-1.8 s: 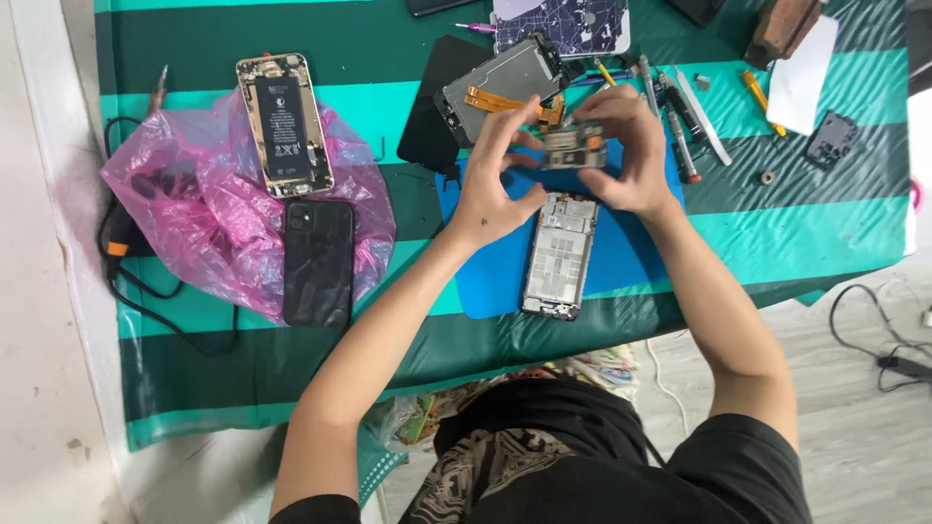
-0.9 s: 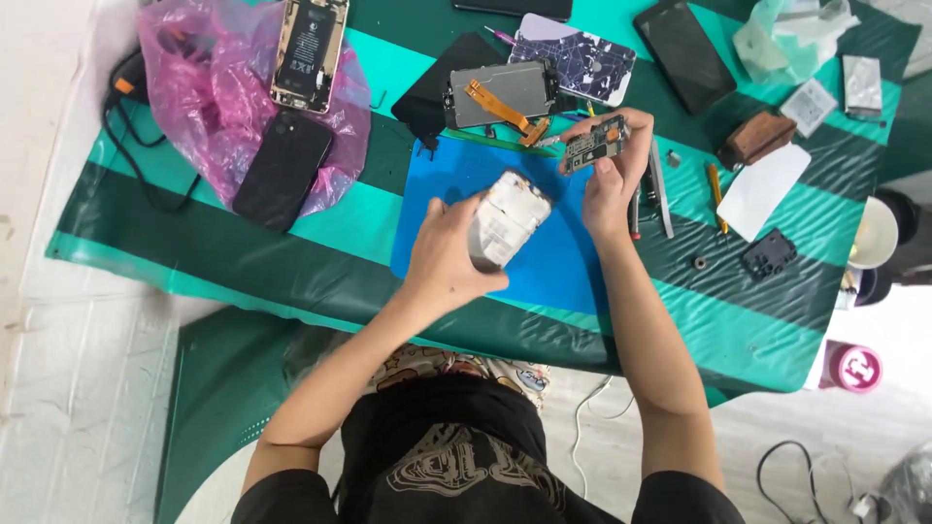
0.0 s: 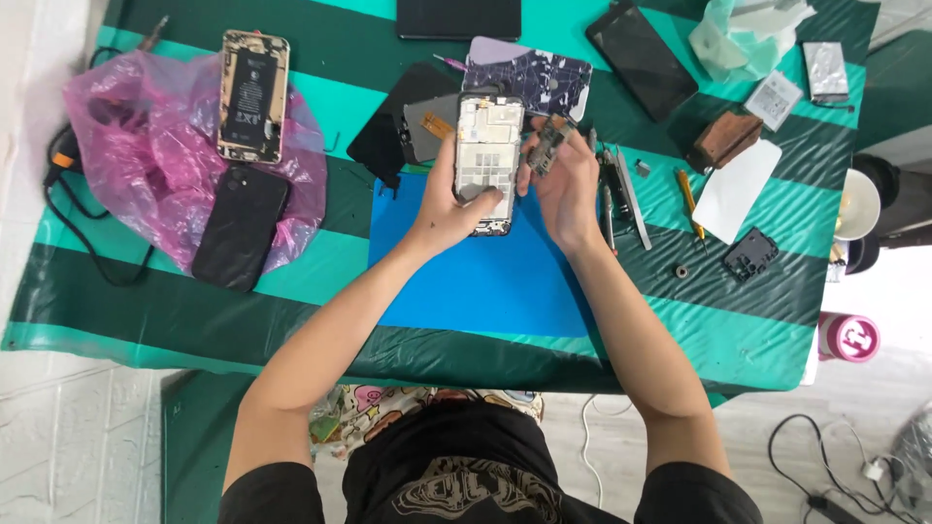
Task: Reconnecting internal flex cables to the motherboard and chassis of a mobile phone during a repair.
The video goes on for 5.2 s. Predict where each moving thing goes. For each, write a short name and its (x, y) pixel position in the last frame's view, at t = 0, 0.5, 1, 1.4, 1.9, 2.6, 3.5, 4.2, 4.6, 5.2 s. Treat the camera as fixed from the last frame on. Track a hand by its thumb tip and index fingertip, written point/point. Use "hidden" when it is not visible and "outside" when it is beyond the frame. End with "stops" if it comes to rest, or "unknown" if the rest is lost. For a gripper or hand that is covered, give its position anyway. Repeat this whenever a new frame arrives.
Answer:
silver phone chassis with black rim: (488, 163) (489, 171) (488, 178) (495, 185) (496, 187) (499, 192) (494, 190) (496, 193) (492, 194) (497, 205)
blue phone motherboard: (549, 146) (537, 130) (536, 145) (517, 151) (510, 149) (509, 154) (504, 154) (507, 157) (506, 159) (509, 171)
left hand: (504, 189)/(492, 133) (503, 179)/(488, 128) (500, 174)/(493, 135) (505, 177)/(504, 140) (492, 169)/(500, 134) (495, 175)/(500, 125) (478, 164)/(495, 122) (480, 165)/(495, 134) (479, 161)/(500, 138) (480, 168)/(505, 150)
right hand: (560, 141)/(535, 121) (544, 148)/(544, 137) (554, 145)/(548, 135) (540, 149)/(544, 143) (512, 170)/(531, 124) (517, 173)/(527, 138) (517, 182)/(529, 132) (526, 169)/(533, 139) (522, 173)/(533, 137) (524, 166)/(535, 139)

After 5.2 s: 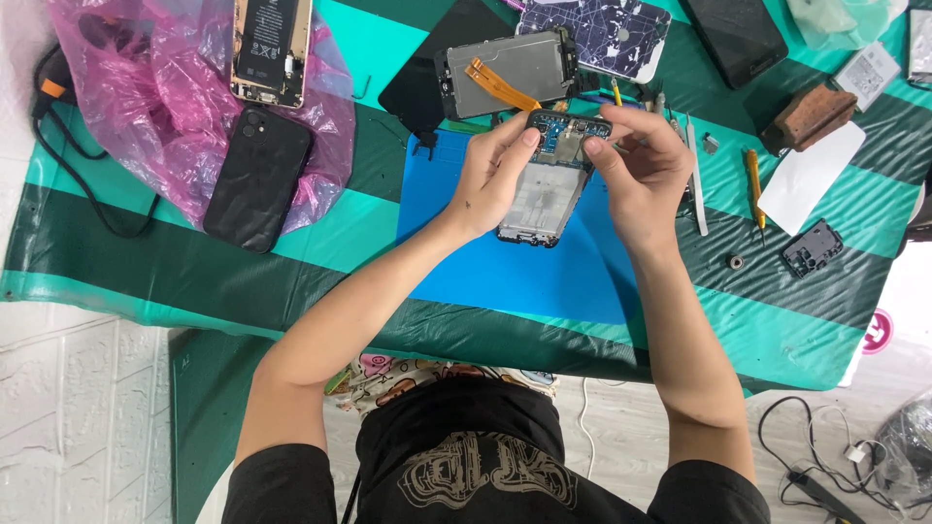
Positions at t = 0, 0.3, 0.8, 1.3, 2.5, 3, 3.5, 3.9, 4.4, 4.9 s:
silver phone chassis with black rim: (549, 179) (545, 182) (541, 186) (539, 194) (552, 171) (555, 168) (546, 175) (545, 180) (466, 124) (476, 135)
blue phone motherboard: (568, 141) (564, 145) (559, 149) (555, 158) (574, 130) (574, 129) (562, 137) (562, 140) (536, 121) (511, 103)
left hand: (538, 137)/(568, 116) (528, 137)/(557, 132) (546, 144)/(554, 134) (544, 150)/(549, 153) (548, 147)/(549, 154) (550, 146)/(554, 125) (556, 149)/(556, 133) (557, 151)/(549, 149) (440, 74)/(427, 53) (453, 90)/(432, 104)
right hand: (584, 136)/(602, 105) (581, 141)/(600, 109) (563, 145)/(574, 119) (573, 154)/(575, 145) (564, 157)/(572, 137) (599, 140)/(584, 146) (593, 140)/(578, 157) (587, 138)/(568, 148) (647, 116)/(621, 134) (640, 128)/(636, 151)

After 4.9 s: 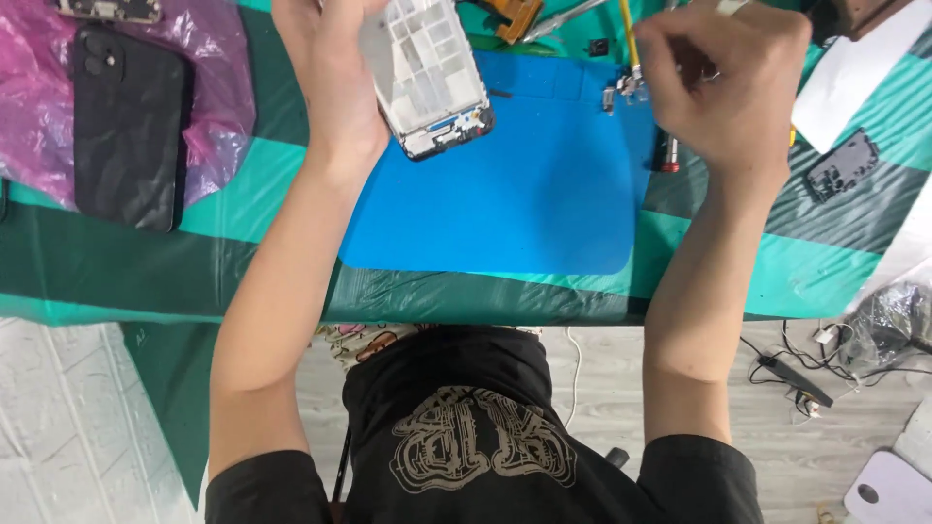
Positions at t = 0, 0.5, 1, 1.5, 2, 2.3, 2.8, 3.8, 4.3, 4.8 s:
silver phone chassis with black rim: (419, 47) (448, 50) (479, 83) (490, 115) (510, 185) (504, 200) (500, 209) stops
blue phone motherboard: outside outside (473, 3) (505, 43) (533, 125) (534, 142) (526, 146) stops
smartphone in black case: (131, 128) (131, 128) (131, 128) (131, 128) (131, 128) (131, 128) (131, 128) (131, 128) (128, 137) outside
small silver module with flex connector: (631, 87) (637, 92) (645, 71) (656, 96) hidden hidden hidden hidden hidden hidden
tiny black camera module: (599, 48) (599, 48) (599, 48) (599, 48) (600, 47) (600, 46) (600, 49) (555, 52) hidden hidden
left hand: outside/(342, 5) (432, 9)/outside (485, 39)/outside (511, 60)/(521, 5) (556, 119)/(561, 103) (557, 116)/(541, 120) (554, 114)/(548, 104) outside (207, 110)/outside (104, 15)/outside
right hand: (651, 19)/(643, 53) (623, 103)/(628, 76) (680, 67)/(646, 54) (664, 78)/(648, 73) (605, 45)/(610, 29) (614, 39)/(613, 33) (612, 51)/(614, 39) (562, 50)/(564, 60) (580, 40)/(581, 46) (582, 45)/(579, 48)

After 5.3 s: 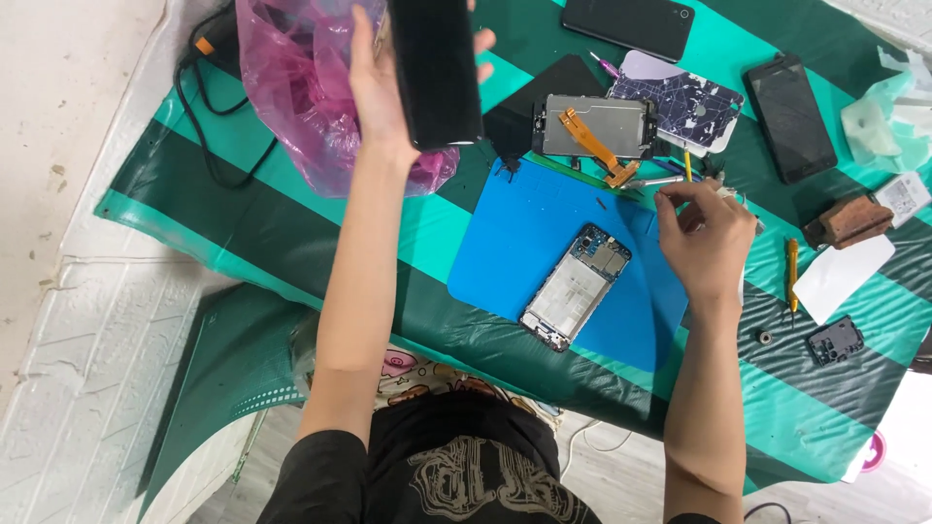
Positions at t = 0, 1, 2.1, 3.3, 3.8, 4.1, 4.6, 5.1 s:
smartphone in black case: (435, 58) (498, 109) (331, 143) (348, 161) stops
left hand: (362, 18)/outside (457, 50)/(518, 23) (379, 89)/(330, 63) (616, 219)/(630, 199) (619, 201)/(616, 200) (622, 194)/(619, 193) (620, 195)/(613, 202) (619, 206)/(625, 199)
right hand: (662, 196)/(661, 197) (661, 194)/(660, 198) (664, 195)/(664, 195) (623, 206)/(623, 195) (620, 210)/(642, 167) (623, 208)/(638, 177) (621, 208)/(635, 188) (626, 209)/(651, 169)

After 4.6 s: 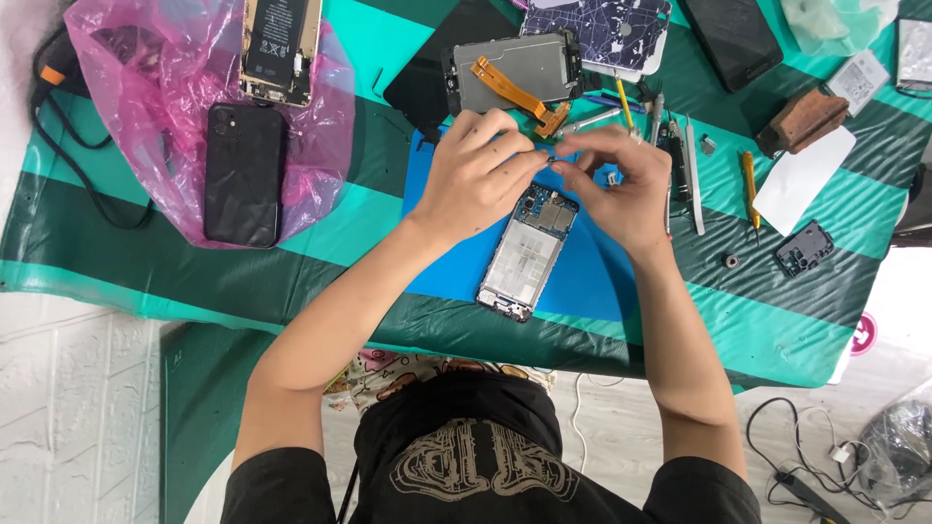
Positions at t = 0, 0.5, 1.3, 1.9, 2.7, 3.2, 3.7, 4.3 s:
left hand: (546, 151)/(540, 159) (550, 162)/(554, 153) (550, 161)/(548, 168) (543, 158)/(542, 168) (541, 170)/(545, 167) (548, 164)/(551, 130) (552, 169)/(550, 130) (548, 177)/(552, 171)
right hand: (555, 161)/(563, 138) (561, 162)/(578, 112) (555, 167)/(574, 118) (560, 166)/(555, 144) (565, 172)/(548, 170) (552, 172)/(583, 122) (569, 160)/(613, 96) (555, 172)/(580, 103)

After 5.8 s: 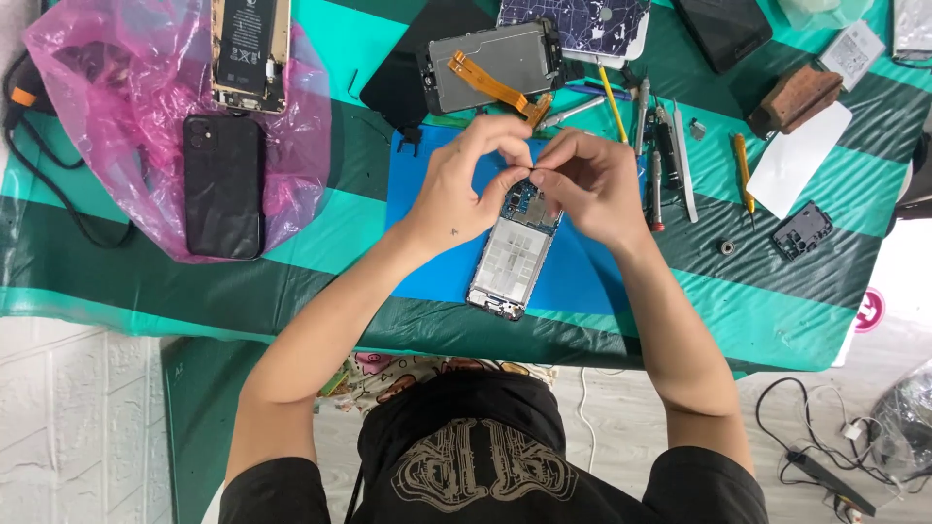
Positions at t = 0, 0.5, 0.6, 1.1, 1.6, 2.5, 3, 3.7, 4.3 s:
left hand: (526, 166)/(527, 133) (520, 151)/(505, 96) (522, 155)/(505, 94) (521, 155)/(507, 94) (518, 155)/(527, 117) (520, 159)/(529, 145) (519, 153)/(521, 134) (531, 161)/(534, 143) (524, 162)/(528, 137)
right hand: (531, 169)/(537, 177) (537, 147)/(534, 137) (534, 153)/(536, 144) (526, 161)/(532, 154) (530, 155)/(527, 153) (536, 152)/(537, 158) (539, 155)/(535, 153) (538, 158)/(537, 157) (535, 163)/(532, 162)

